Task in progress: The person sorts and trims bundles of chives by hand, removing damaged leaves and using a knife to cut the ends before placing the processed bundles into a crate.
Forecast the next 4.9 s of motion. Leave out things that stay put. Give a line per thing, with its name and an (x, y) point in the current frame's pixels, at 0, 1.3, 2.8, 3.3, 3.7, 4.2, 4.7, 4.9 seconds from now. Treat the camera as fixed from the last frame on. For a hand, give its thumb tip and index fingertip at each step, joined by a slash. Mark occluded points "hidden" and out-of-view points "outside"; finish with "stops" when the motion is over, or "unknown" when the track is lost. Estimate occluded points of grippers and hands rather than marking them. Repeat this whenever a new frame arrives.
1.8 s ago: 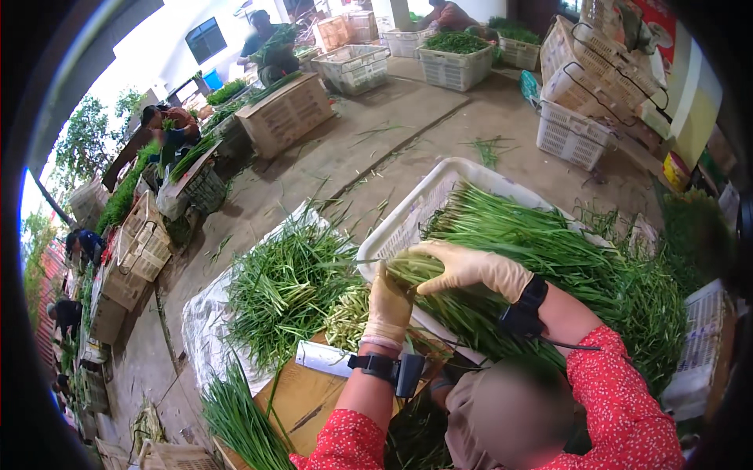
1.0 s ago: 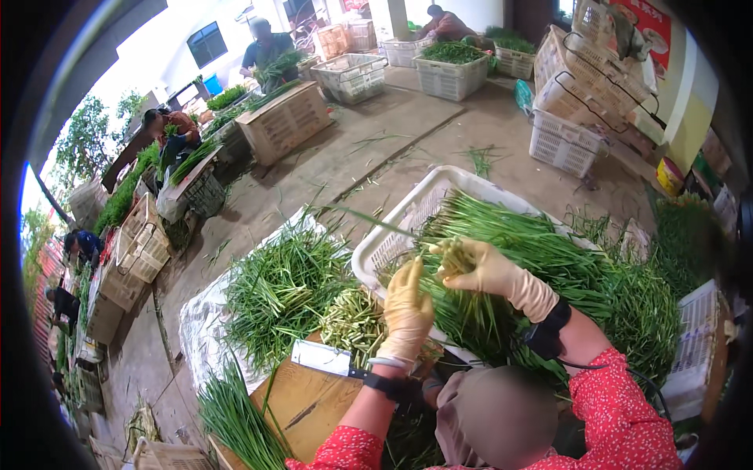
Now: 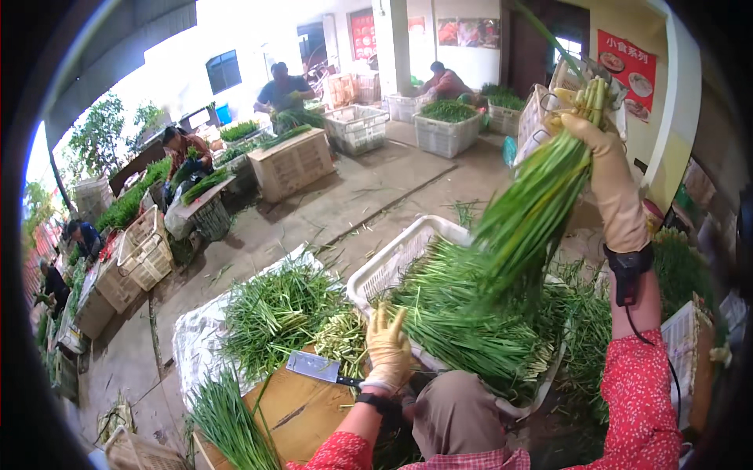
bunch of green chives: (535, 200) (313, 447) (329, 468) (323, 463) (328, 466) (277, 464) outside (297, 435)
cleaver with black handle: (324, 370) (324, 370) (353, 440) (304, 438) (353, 358) (328, 388) stops
left hand: (400, 336)/(404, 310) (331, 448)/(313, 441) (331, 463)/(322, 462) (333, 466)/(317, 462) (338, 465)/(319, 465) (256, 448)/(238, 439) outside/(196, 468) outside/(225, 453)
right hand: (572, 121)/(560, 111) (301, 435)/(295, 417) (366, 438)/(369, 434) (330, 440)/(332, 437) (363, 371)/(365, 368) (326, 429)/(320, 413) outside (343, 433)/(323, 433)

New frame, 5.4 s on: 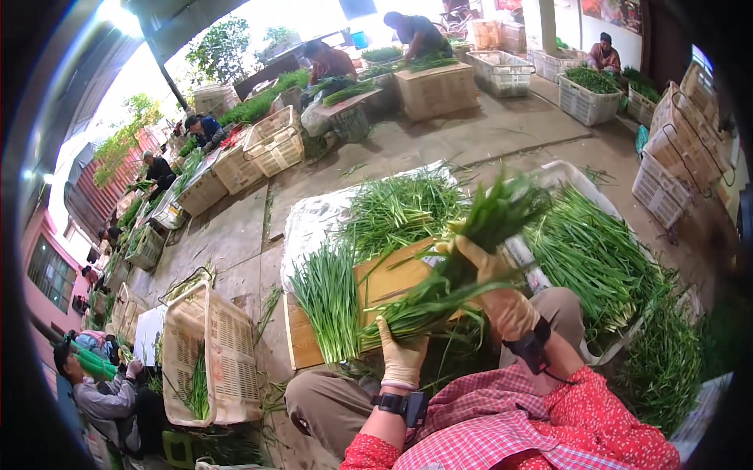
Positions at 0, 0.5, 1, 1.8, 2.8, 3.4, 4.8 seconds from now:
bunch of green chives: (453, 276) (408, 226) (383, 246) (330, 313) (315, 284) (334, 276) (286, 303)
left hand: (378, 320)/(402, 307) (386, 311)/(366, 286) (408, 275)/(396, 255) (337, 306)/(328, 292) (258, 262)/(273, 269) (320, 268)/(333, 272) (217, 302)/(225, 294)
right hand: (461, 241)/(454, 232) (385, 245)/(380, 229) (372, 255)/(363, 239) (382, 337)/(370, 283) (431, 286)/(429, 285) (365, 294)/(338, 269) (402, 345)/(400, 323)

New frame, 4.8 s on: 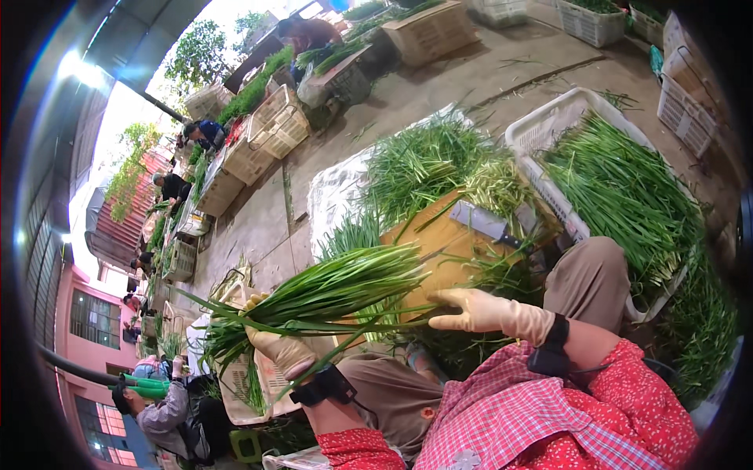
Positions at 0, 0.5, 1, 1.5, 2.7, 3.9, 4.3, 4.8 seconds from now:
bunch of green chives: (312, 296) (324, 303) (307, 296) (314, 290) (327, 286) (331, 325) stops
left hand: (244, 312)/(249, 302) (253, 318)/(262, 307) (232, 313)/(236, 296) (239, 308)/(242, 292) (265, 293)/(272, 281) (267, 357)/(269, 344) (270, 359)/(266, 348) (274, 355)/(267, 343)
right hand: (435, 325)/(432, 297) (429, 303)/(422, 306) (477, 308)/(476, 297) (426, 323)/(428, 290) (419, 350)/(421, 306) (431, 310)/(425, 313) (439, 296)/(440, 303) (415, 301)/(416, 294)

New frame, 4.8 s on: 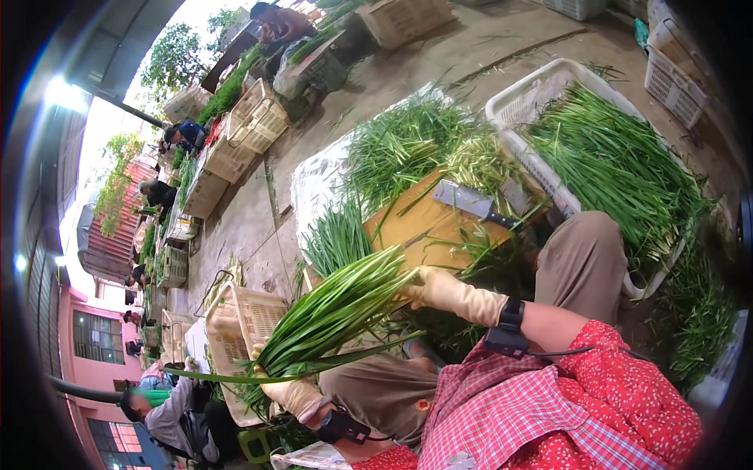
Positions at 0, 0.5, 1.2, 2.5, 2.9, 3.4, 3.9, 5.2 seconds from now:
bunch of green chives: (320, 320) (314, 326) (324, 326) (329, 331) (325, 330) (321, 347) (318, 348) (304, 363)
left hand: (263, 356)/(255, 344) (253, 367)/(247, 353) (255, 366)/(253, 350) (244, 341)/(250, 328) (252, 330)/(259, 333) (252, 359)/(251, 358) (253, 345)/(259, 355) (229, 376)/(236, 384)
right hand: (400, 290)/(402, 281) (422, 303)/(421, 293) (471, 288)/(473, 287) (473, 292)/(470, 270) (475, 258)/(476, 247) (454, 270)/(449, 262) (419, 325)/(411, 306) (439, 317)/(432, 288)

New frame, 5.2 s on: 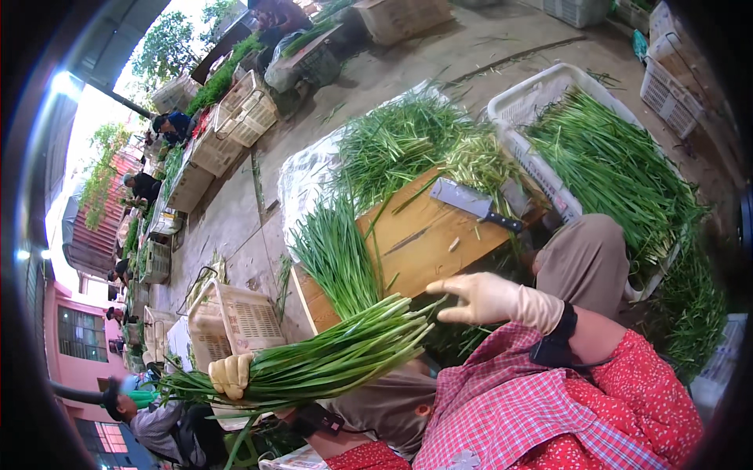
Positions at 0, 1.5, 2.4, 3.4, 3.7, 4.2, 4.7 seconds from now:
bunch of green chives: (300, 368) (303, 376) (323, 373) (314, 376) (314, 373) (333, 316) (386, 283)
left hand: (218, 383)/(226, 391) (223, 412)/(216, 408) (246, 408)/(230, 394) (259, 414)/(237, 399) (230, 413)/(219, 406) (235, 280)/(251, 291) (316, 228)/(327, 233)
right hand: (444, 318)/(435, 288) (498, 309)/(493, 304) (430, 304)/(428, 301) (417, 330)/(420, 320) (495, 304)/(493, 302) (399, 272)/(367, 307) (470, 297)/(433, 323)

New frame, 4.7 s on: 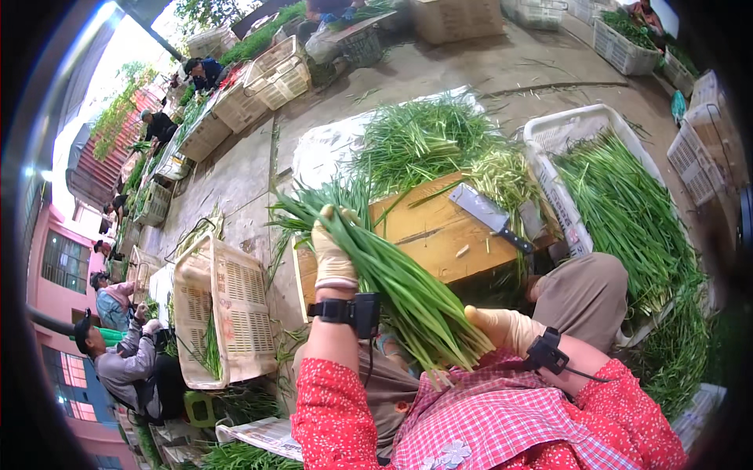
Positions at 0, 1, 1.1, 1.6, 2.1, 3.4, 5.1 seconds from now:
bunch of green chives: (386, 276) (425, 254) (424, 259) (426, 262) (414, 260) (417, 254) (423, 257)
left hand: (327, 206)/(337, 213) (431, 291)/(439, 288) (439, 295)/(453, 293) (441, 296)/(446, 289) (448, 298)/(453, 292) (450, 288)/(451, 284) (442, 290)/(456, 287)
right hand: (472, 307)/(427, 326) (446, 309)/(441, 309) (444, 318)/(442, 309) (465, 284)/(453, 294) (445, 322)/(448, 293) (451, 317)/(467, 275) (457, 297)/(460, 293)

